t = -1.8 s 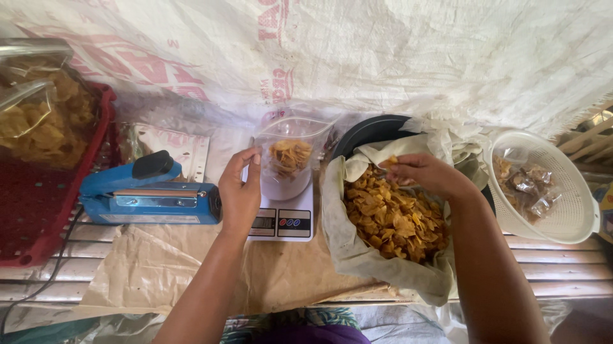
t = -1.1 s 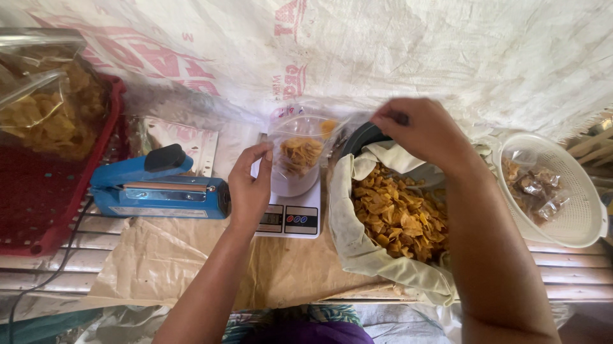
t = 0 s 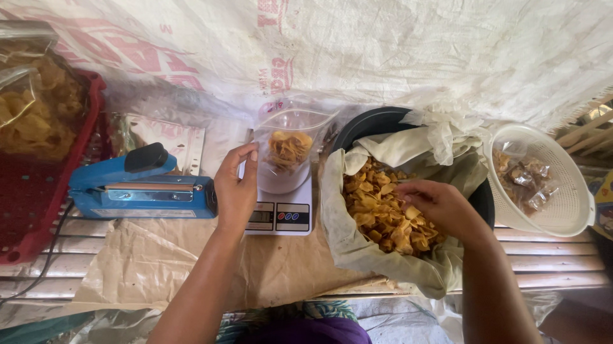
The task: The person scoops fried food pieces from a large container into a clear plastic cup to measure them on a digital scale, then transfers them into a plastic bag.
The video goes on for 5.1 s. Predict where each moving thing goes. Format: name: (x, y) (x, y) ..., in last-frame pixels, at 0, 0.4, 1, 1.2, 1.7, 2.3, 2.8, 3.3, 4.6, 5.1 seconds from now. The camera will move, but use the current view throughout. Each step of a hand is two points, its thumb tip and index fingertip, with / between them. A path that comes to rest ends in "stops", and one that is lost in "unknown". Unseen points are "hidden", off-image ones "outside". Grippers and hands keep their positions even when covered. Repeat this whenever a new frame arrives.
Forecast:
right hand: (404, 200)/(396, 188) (367, 199)/(366, 194) (334, 102)/(327, 88) (347, 105)/(341, 97) (393, 190)/(387, 180) (354, 88)/(344, 82) (356, 176)/(356, 174) (366, 174)/(363, 171) (370, 204)/(372, 197) (336, 98)/(330, 86)

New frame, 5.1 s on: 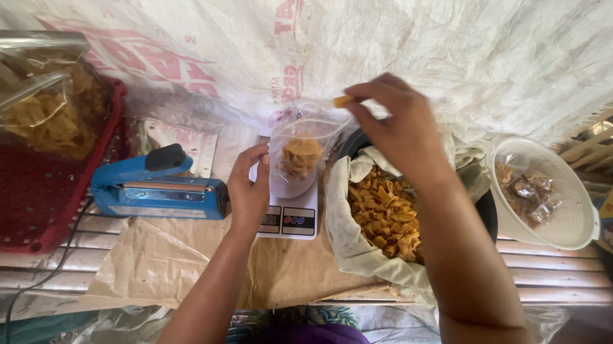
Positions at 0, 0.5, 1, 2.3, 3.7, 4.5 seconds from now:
right hand: (352, 107)/(347, 96) (409, 171)/(413, 170) (403, 221)/(412, 202) (360, 195)/(354, 187) (332, 96)/(321, 85) (426, 207)/(416, 200)

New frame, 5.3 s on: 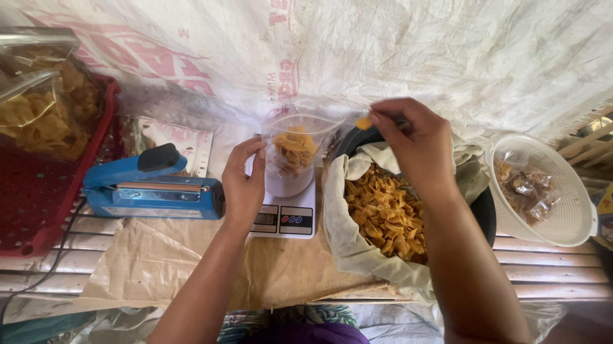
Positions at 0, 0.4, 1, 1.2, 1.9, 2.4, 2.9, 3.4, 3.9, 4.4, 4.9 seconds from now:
fried yellow chip: (364, 122) (315, 110) hidden hidden hidden hidden hidden hidden hidden hidden hidden
right hand: (374, 118)/(375, 106) (354, 112)/(350, 104) (327, 110)/(317, 101) (400, 129)/(395, 125) (389, 219)/(396, 207) (385, 130)/(380, 124) (347, 113)/(343, 109) (381, 222)/(375, 208) (407, 194)/(400, 185) (390, 186)/(383, 180) (386, 189)/(384, 187)

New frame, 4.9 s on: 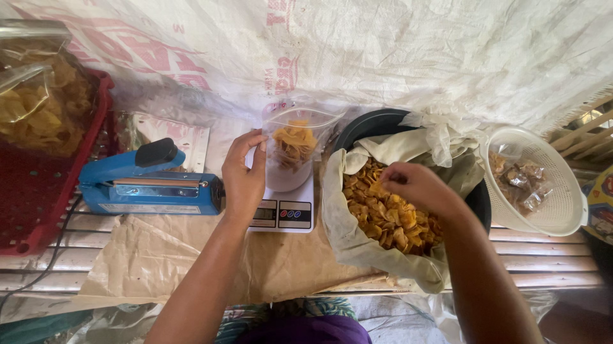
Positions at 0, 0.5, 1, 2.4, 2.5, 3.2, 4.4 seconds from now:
left hand: (263, 146)/(264, 138) (260, 146)/(257, 135) (262, 146)/(261, 135) (266, 144)/(263, 131) (263, 144)/(259, 131) (368, 159)/(366, 154) (367, 113)/(363, 106)
right hand: (384, 186)/(382, 184) (328, 101)/(327, 93) (378, 218)/(377, 204) (382, 165)/(388, 171) (377, 167)/(384, 168) (395, 174)/(388, 168) (375, 211)/(382, 196)

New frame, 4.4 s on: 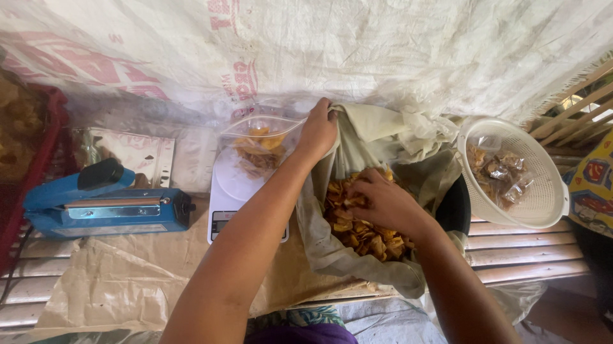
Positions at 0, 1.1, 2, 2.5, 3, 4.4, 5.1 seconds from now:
fried yellow chip: hidden hidden (343, 164) (253, 125) hidden hidden hidden
left hand: (334, 114)/(330, 107) (210, 166)/(189, 145) (231, 161)/(222, 146) (227, 161)/(219, 146) stops
right hand: (347, 215)/(354, 198) (348, 204)/(339, 198) (350, 163)/(348, 161) (262, 125)/(257, 117) (305, 119)/(306, 114) (266, 116)/(269, 105) (368, 203)/(362, 195)

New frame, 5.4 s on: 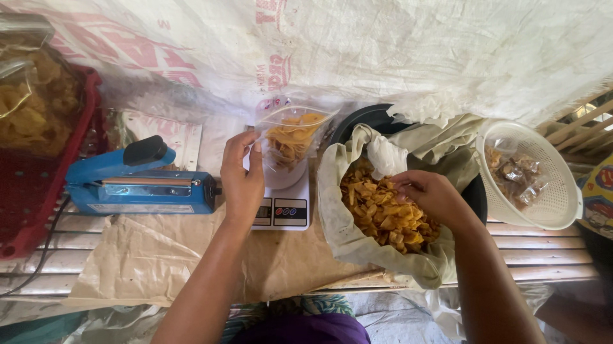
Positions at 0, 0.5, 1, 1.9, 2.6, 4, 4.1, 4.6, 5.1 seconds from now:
left hand: (257, 145)/(256, 133) (255, 146)/(256, 134) (255, 148)/(256, 136) (255, 149)/(256, 136) (256, 139)/(258, 131) (250, 136)/(252, 130) (250, 139)/(250, 130) (277, 163)/(265, 151) (332, 174)/(337, 157)
right hand: (400, 189)/(393, 179) (389, 189)/(387, 187) (308, 98)/(304, 92) (361, 106)/(356, 98) (333, 136)/(329, 129) (346, 139)/(343, 134) (357, 155)/(355, 153) (349, 193)/(346, 179) (385, 215)/(377, 201)

